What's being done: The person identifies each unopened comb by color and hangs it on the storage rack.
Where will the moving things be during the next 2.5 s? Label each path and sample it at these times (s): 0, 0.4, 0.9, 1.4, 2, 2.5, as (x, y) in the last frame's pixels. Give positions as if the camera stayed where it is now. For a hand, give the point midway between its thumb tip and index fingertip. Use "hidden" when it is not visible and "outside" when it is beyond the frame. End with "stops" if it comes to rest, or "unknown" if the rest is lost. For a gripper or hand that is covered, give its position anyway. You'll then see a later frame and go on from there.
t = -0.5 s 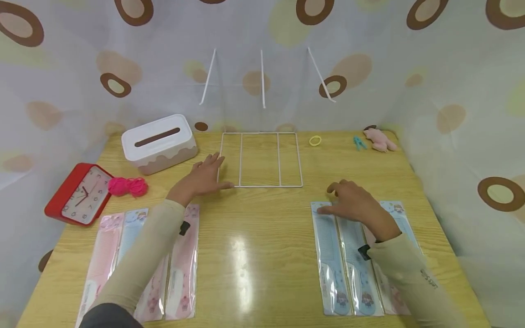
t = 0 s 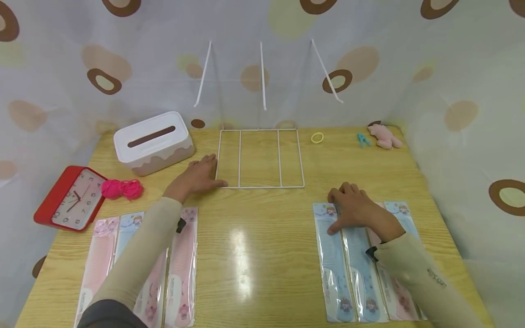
blue packaged comb: (332, 261) (332, 259) (327, 238) (319, 194) (326, 159) (325, 147)
right hand: (332, 215) (332, 209) (332, 182) (339, 152) (357, 117) (355, 105)

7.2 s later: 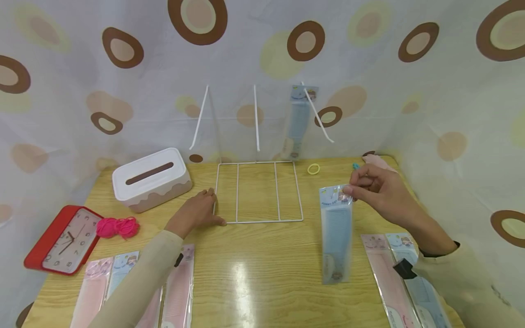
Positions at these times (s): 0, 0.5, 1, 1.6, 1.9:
blue packaged comb: (336, 234) (327, 195) (325, 186) (316, 167) (305, 147)
right hand: (351, 187) (350, 155) (350, 144) (340, 131) (330, 114)

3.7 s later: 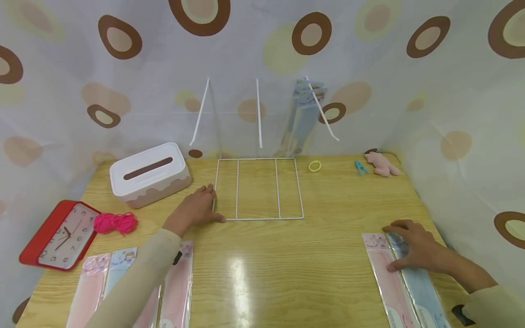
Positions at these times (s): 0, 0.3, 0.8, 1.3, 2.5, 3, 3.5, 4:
pink packaged comb: (390, 282) (390, 282) (390, 282) (381, 278) (379, 276) (377, 268) (322, 239) (273, 207)
right hand: (385, 244) (382, 245) (380, 243) (378, 241) (369, 243) (366, 235) (326, 209) (284, 181)

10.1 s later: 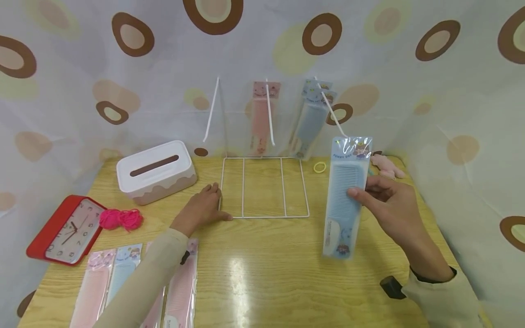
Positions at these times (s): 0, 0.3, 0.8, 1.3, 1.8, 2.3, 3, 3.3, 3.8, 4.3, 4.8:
blue packaged comb: (345, 197) (340, 191) (322, 154) (316, 137) (315, 131) stops
right hand: (355, 189) (348, 181) (330, 148) (323, 139) (311, 184) (303, 200) stops

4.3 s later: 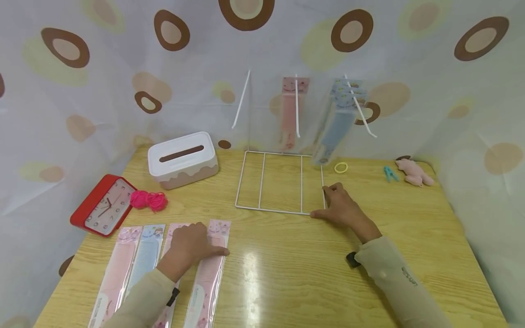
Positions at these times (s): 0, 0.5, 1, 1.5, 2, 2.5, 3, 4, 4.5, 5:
pink packaged comb: (208, 273) (196, 266) (234, 245) (277, 204) (284, 187) (288, 173) (291, 131) (290, 123) stops
left hand: (223, 245) (224, 239) (247, 223) (280, 192) (288, 174) (292, 159) (295, 120) (269, 139) (247, 200) (202, 230)

